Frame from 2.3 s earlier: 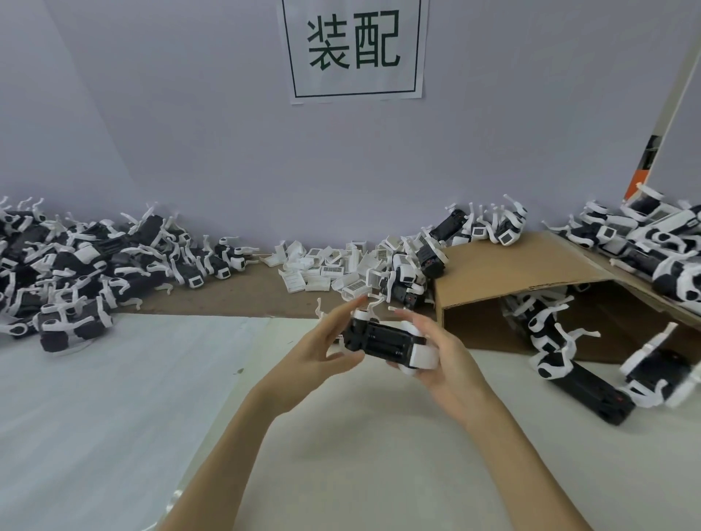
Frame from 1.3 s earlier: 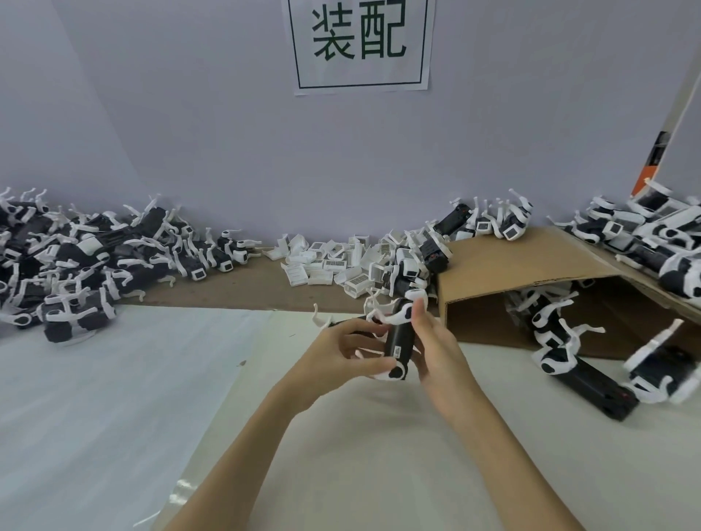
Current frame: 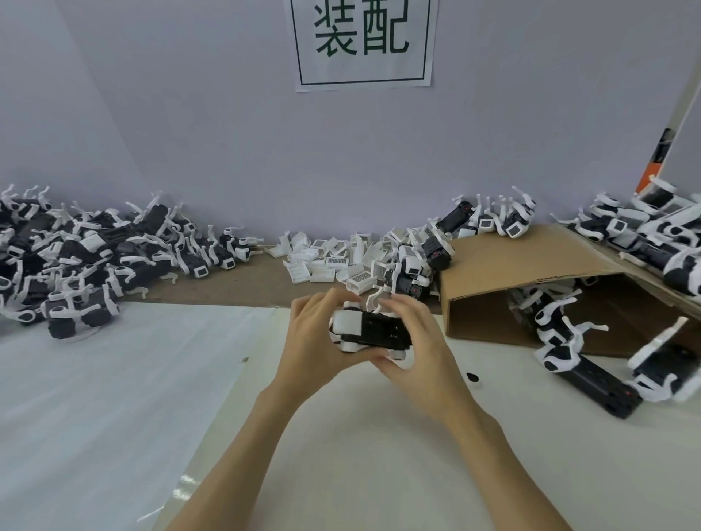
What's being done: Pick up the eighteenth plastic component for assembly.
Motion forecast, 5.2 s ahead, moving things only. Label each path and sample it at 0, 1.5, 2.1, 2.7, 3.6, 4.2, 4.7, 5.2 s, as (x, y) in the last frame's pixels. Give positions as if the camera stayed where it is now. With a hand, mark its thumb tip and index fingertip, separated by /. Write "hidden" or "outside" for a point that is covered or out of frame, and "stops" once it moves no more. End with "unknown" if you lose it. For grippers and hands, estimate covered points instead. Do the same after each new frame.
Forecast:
black and white toy robot dog: (372, 331) (354, 324) (304, 314) (306, 316) (369, 342) stops
white plastic cover with barcode: hidden hidden hidden hidden (401, 307) (418, 323) (372, 333) (372, 328)
left hand: (391, 348)/(359, 304) (326, 291)/(344, 324) (283, 304)/(294, 313) (285, 308)/(294, 322) (358, 310)/(353, 325) (356, 314)/(354, 331) (358, 298)/(358, 321) (366, 307)/(360, 304)
right hand: (374, 353)/(380, 307) (386, 315)/(374, 348) (357, 265)/(357, 270) (352, 285)/(349, 286) (416, 304)/(411, 304) (423, 300)/(405, 309) (365, 336)/(360, 322) (361, 352)/(369, 313)

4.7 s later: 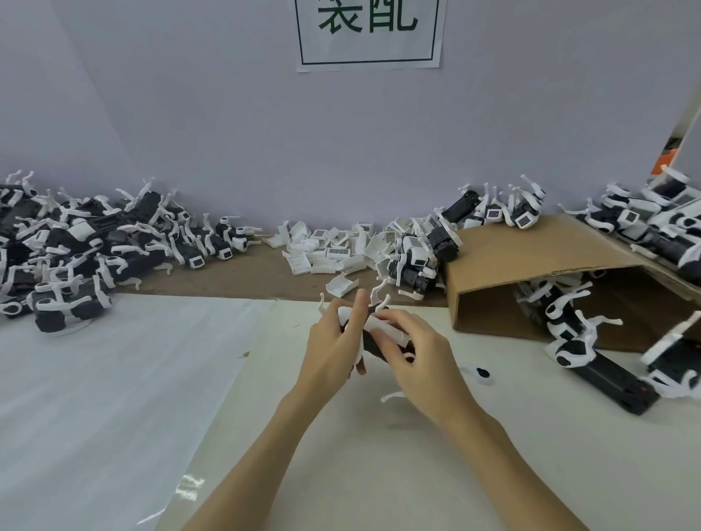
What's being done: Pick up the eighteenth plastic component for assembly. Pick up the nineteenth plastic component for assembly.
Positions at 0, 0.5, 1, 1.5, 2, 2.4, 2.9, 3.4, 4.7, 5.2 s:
black and white toy robot dog: (376, 340) (378, 336) (380, 335) (383, 342) (386, 319) (384, 336) (386, 334) (430, 262) (656, 224) (656, 224)
white plastic cover with barcode: (381, 327) (381, 323) (381, 322) (387, 339) (393, 317) (392, 340) (394, 330) hidden hidden hidden
black and white toy robot dog: (363, 317) (363, 317) (363, 317) (363, 317) (363, 317) (363, 317) (363, 317) (363, 317) (388, 319) (391, 315)
left hand: (367, 291)/(365, 314) (376, 301)/(368, 298) (367, 300)/(370, 315) (371, 317)/(371, 304) (378, 310)/(371, 296) (389, 324)/(385, 298) (362, 281)/(366, 324) (324, 282)/(344, 287) (372, 309)/(374, 316) (344, 304)/(365, 290)
right hand: (374, 331)/(369, 316) (369, 348)/(378, 307) (372, 349)/(385, 320) (388, 322)/(375, 321) (386, 327)/(393, 298) (401, 319)/(381, 343) (378, 349)/(377, 314) (434, 271)/(419, 282) (430, 308)/(408, 324) (422, 317)/(407, 332)

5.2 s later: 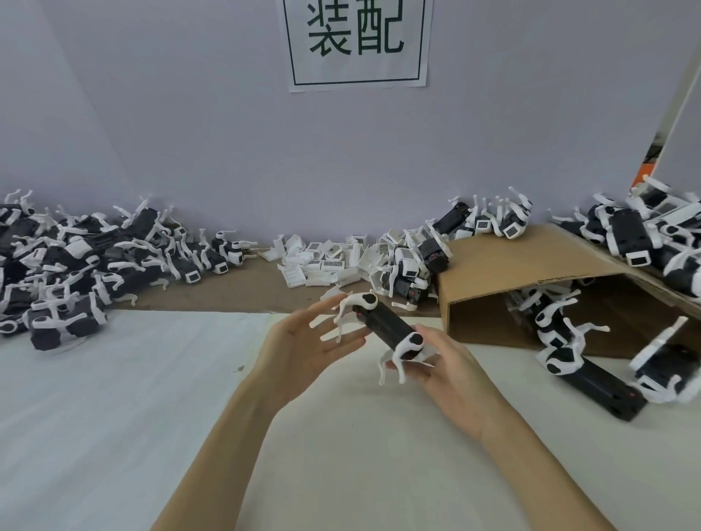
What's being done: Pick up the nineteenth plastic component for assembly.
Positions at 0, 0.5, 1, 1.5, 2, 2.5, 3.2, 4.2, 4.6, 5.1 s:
black and white toy robot dog: (384, 326) (374, 339) (390, 343) (393, 346) (376, 330) (333, 353) (304, 340) (361, 353) (370, 354) (373, 350)
white plastic cover with barcode: (334, 294) (334, 294) (334, 294) (334, 294) (334, 294) (334, 294) (333, 295) (394, 331) (379, 345) (374, 336)
left hand: (336, 316)/(357, 302) (353, 309)/(356, 325) (360, 309)/(392, 337) (385, 316)/(400, 318) (327, 299)/(358, 298) (278, 296)/(324, 326) (240, 308)/(289, 319) (327, 302)/(349, 332) (359, 311)/(361, 326) (353, 305)/(353, 330)
right hand: (413, 328)/(399, 342) (375, 355)/(386, 330) (373, 353)/(381, 317) (375, 354)/(378, 331) (393, 329)/(382, 338) (333, 399)/(362, 339) (364, 316)/(340, 295) (389, 346)/(410, 326) (374, 360)/(379, 336) (377, 364)/(372, 320)

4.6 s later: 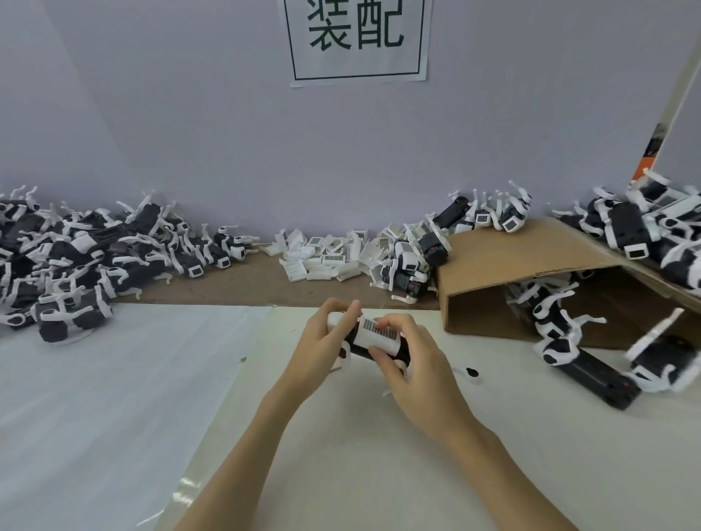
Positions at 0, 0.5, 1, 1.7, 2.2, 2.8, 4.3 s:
black and white toy robot dog: (369, 344) (372, 340) (375, 341) (381, 341) (383, 351) (381, 346) (398, 332)
white plastic cover with barcode: (378, 335) (373, 327) (375, 329) (387, 331) (386, 355) (385, 341) (406, 324)
left hand: (358, 302)/(361, 318) (352, 296)/(353, 322) (365, 306)/(359, 313) (367, 307)/(367, 317) (386, 364)/(381, 332) (378, 329)/(372, 342) (386, 308)/(384, 299)
right hand: (373, 350)/(378, 327) (376, 355)/(371, 311) (379, 356)/(376, 310) (379, 349)/(382, 302) (380, 364)/(389, 343) (376, 369)/(383, 315) (399, 348)/(404, 311)

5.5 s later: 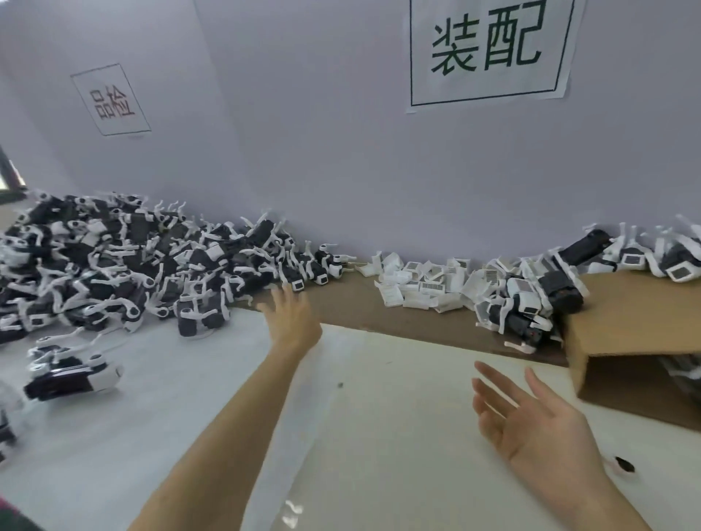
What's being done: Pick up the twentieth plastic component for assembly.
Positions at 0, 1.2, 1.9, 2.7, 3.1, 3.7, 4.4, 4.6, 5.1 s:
black and white toy robot dog: hidden (454, 360) (509, 366) (524, 372) (501, 372) (462, 365) (466, 394) (461, 382) (433, 384)
black and white toy robot dog: hidden (418, 327) (465, 338) stops
left hand: (305, 320)/(301, 301) (447, 378)/(450, 357) (487, 371)/(455, 324) (459, 341)/(487, 346) (462, 350)/(470, 347) (445, 335)/(494, 358) (443, 344)/(441, 361) (432, 332)/(441, 347) (358, 325)/(415, 354)
right hand: (518, 366)/(472, 367) (570, 375)/(544, 368) (548, 368)/(524, 357) (560, 370)/(547, 350) (522, 374)/(522, 354) (490, 401)/(482, 352) (465, 414)/(477, 371) (479, 406)/(487, 374) (448, 425)/(466, 361)

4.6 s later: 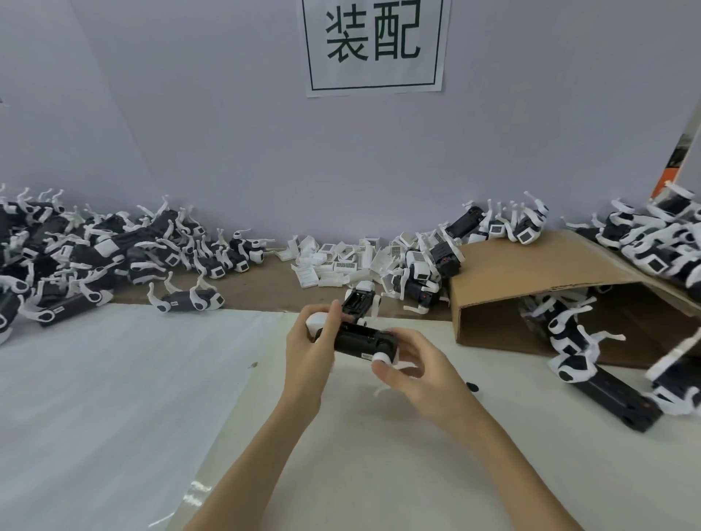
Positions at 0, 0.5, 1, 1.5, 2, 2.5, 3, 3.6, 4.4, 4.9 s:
black and white toy robot dog: (358, 340) (335, 346) (314, 339) (323, 340) (329, 343) (347, 354) (365, 361) (363, 358) stops
black and white toy robot dog: (358, 302) (358, 302) (349, 303) (232, 295) stops
white plastic cover with barcode: hidden hidden hidden hidden (354, 282) (414, 337) (423, 334) (392, 320) (371, 338) (366, 344)
left hand: (332, 300)/(342, 314) (263, 302)/(319, 322) (261, 310)/(295, 328) (271, 312)/(302, 331) (280, 308)/(309, 332) (303, 308)/(326, 338) (326, 307)/(346, 342) (319, 308)/(343, 341) (308, 304)/(336, 334) (330, 300)/(340, 297)
right hand: (372, 357)/(380, 331) (348, 379)/(361, 322) (365, 297)/(348, 308) (371, 300)/(345, 261) (351, 299)/(355, 298) (397, 324)/(404, 328) (403, 329)/(408, 333) (401, 333)/(400, 332) (367, 345)/(364, 318) (365, 368)/(357, 321)

